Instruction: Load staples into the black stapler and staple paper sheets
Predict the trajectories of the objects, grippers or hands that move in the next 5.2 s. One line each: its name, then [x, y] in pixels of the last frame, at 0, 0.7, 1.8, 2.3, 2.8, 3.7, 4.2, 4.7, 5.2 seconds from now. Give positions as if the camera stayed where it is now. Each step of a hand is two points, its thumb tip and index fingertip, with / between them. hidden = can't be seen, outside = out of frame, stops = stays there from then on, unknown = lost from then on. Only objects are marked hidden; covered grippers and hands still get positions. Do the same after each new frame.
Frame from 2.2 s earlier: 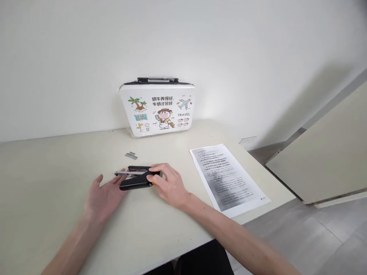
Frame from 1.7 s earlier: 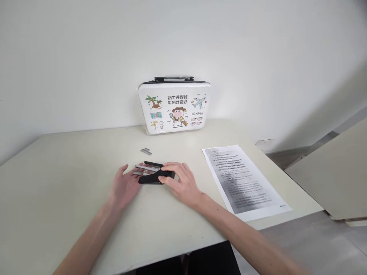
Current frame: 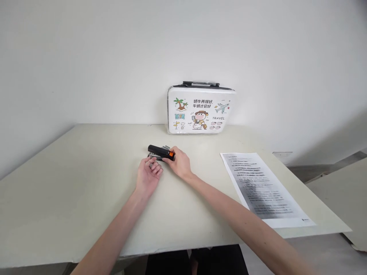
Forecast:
left hand: [152, 158]/[154, 160] [162, 157]/[171, 157] [174, 160]/[175, 161] [170, 157]/[163, 145] [167, 152]/[160, 139] [182, 164]/[182, 164] [182, 164]/[182, 166] [181, 165]/[182, 166] [179, 166]/[182, 168]
right hand: [164, 158]/[168, 154] [170, 168]/[170, 166] [252, 214]/[247, 213] [229, 212]/[226, 217] [229, 212]/[226, 217] [262, 191]/[256, 174] [251, 194]/[247, 173] [253, 195]/[249, 173] [257, 192]/[252, 172]

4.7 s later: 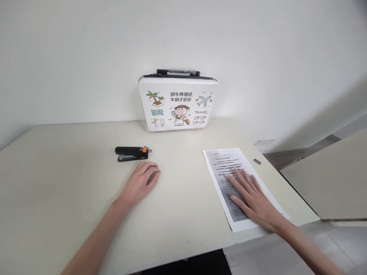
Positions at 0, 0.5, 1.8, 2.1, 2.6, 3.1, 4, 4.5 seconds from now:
printed paper sheets: [241, 186] [239, 187] [164, 227] [133, 229] [115, 231] [107, 224] [109, 222] [109, 222]
left hand: [158, 174]/[160, 174] [155, 175]/[159, 176] [157, 206]/[160, 183] [127, 212]/[134, 188] [111, 210]/[114, 186] [92, 199]/[93, 182] [128, 156]/[128, 144] [138, 156]/[136, 149]
right hand: [233, 198]/[230, 176] [237, 193]/[233, 173] [167, 233]/[165, 203] [204, 214]/[197, 199] [213, 205]/[207, 201] stops

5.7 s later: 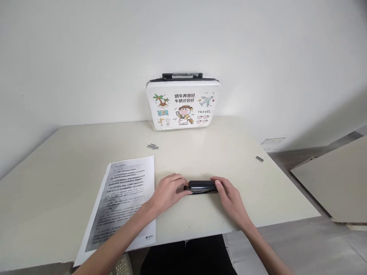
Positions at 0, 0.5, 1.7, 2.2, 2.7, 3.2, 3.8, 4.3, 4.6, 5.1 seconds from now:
silver staple strip: [155, 148] [155, 148] [166, 164] [176, 187] [176, 189] [177, 189] [179, 190] hidden hidden hidden
left hand: [191, 193]/[187, 189] [175, 194]/[174, 190] [165, 165]/[167, 165] [176, 189]/[180, 188] [176, 191]/[179, 190] [176, 191]/[179, 189] [178, 192]/[180, 189] [179, 199]/[180, 196] [192, 198]/[189, 191] [191, 197]/[187, 192]
right hand: [217, 183]/[211, 181] [207, 191]/[208, 183] [207, 191]/[209, 181] [207, 191]/[209, 181] [208, 191]/[209, 182] [207, 191]/[209, 182] [208, 190]/[209, 182] [209, 192]/[208, 184] stops

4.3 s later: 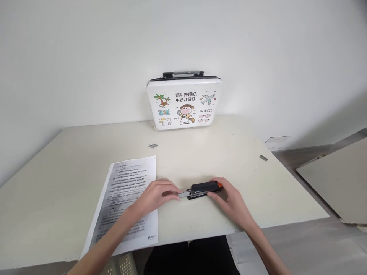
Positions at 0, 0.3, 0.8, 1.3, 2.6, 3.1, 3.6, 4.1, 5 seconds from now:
black stapler with orange button: [205, 189] [205, 190] [205, 191] [204, 191] [205, 189] [202, 191] [198, 191] stops
printed paper sheets: [125, 203] [125, 203] [125, 203] [126, 205] [158, 243] [158, 246] [154, 241] stops
left hand: [181, 198]/[182, 196] [194, 198]/[191, 191] [193, 197]/[189, 191] [143, 163]/[142, 159] [179, 195]/[181, 186] [188, 219]/[195, 199] [188, 225]/[194, 201] stops
right hand: [211, 191]/[211, 184] [211, 192]/[210, 185] [211, 194]/[209, 185] [210, 194]/[209, 187] [209, 193]/[210, 186] [198, 175]/[194, 176] [188, 174]/[186, 173] [189, 171]/[188, 174] [190, 174]/[187, 173]

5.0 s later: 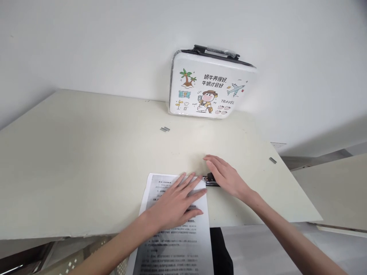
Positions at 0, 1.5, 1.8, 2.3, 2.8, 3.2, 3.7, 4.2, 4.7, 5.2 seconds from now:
black stapler with orange button: [213, 181] [213, 181] [213, 181] [221, 180] [217, 182] [239, 187] [242, 189] [245, 188] [274, 203] [278, 199]
printed paper sheets: [174, 225] [176, 227] [176, 227] [177, 226] [168, 226] [169, 215] [183, 196] [188, 196] [212, 185] [253, 164]
left hand: [203, 214]/[209, 191] [205, 214]/[210, 192] [205, 214]/[210, 192] [204, 212]/[209, 190] [195, 206]/[202, 186] [194, 191]/[201, 175] [188, 169]/[191, 155] [165, 185]/[169, 163] [194, 193]/[200, 168] [239, 160]/[237, 147]
right hand: [209, 163]/[202, 162] [208, 164]/[201, 163] [207, 164]/[201, 163] [202, 166]/[199, 158] [215, 185]/[214, 179] [240, 191]/[239, 185] [243, 191]/[241, 185] [245, 191]/[243, 185] [275, 208]/[273, 202] [279, 204]/[277, 197]

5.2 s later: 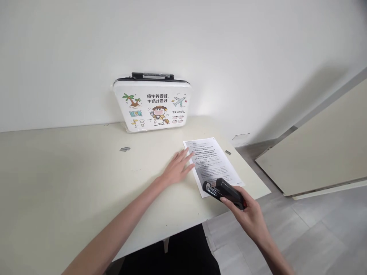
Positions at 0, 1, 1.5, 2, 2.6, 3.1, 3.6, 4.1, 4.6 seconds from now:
black stapler with orange button: [224, 193] [159, 190] [160, 191] [149, 212] [153, 200] [130, 196] [106, 165] [107, 160] [107, 160]
silver staple strip: hidden hidden hidden hidden hidden [82, 230] [56, 244] [98, 220] [213, 168]
left hand: [194, 166]/[193, 154] [128, 194]/[131, 187] [115, 191]/[121, 187] [127, 193]/[133, 187] [117, 202]/[122, 193] [114, 214]/[111, 196] [77, 222]/[82, 216] [104, 201]/[120, 190] [142, 185]/[146, 185]
right hand: [223, 198]/[225, 191] [175, 181]/[169, 180] [164, 197]/[164, 190] [160, 214]/[148, 222] [171, 201]/[157, 201] [142, 197]/[136, 192] [107, 169]/[111, 163] [111, 226]/[103, 211] [210, 172]/[211, 165]

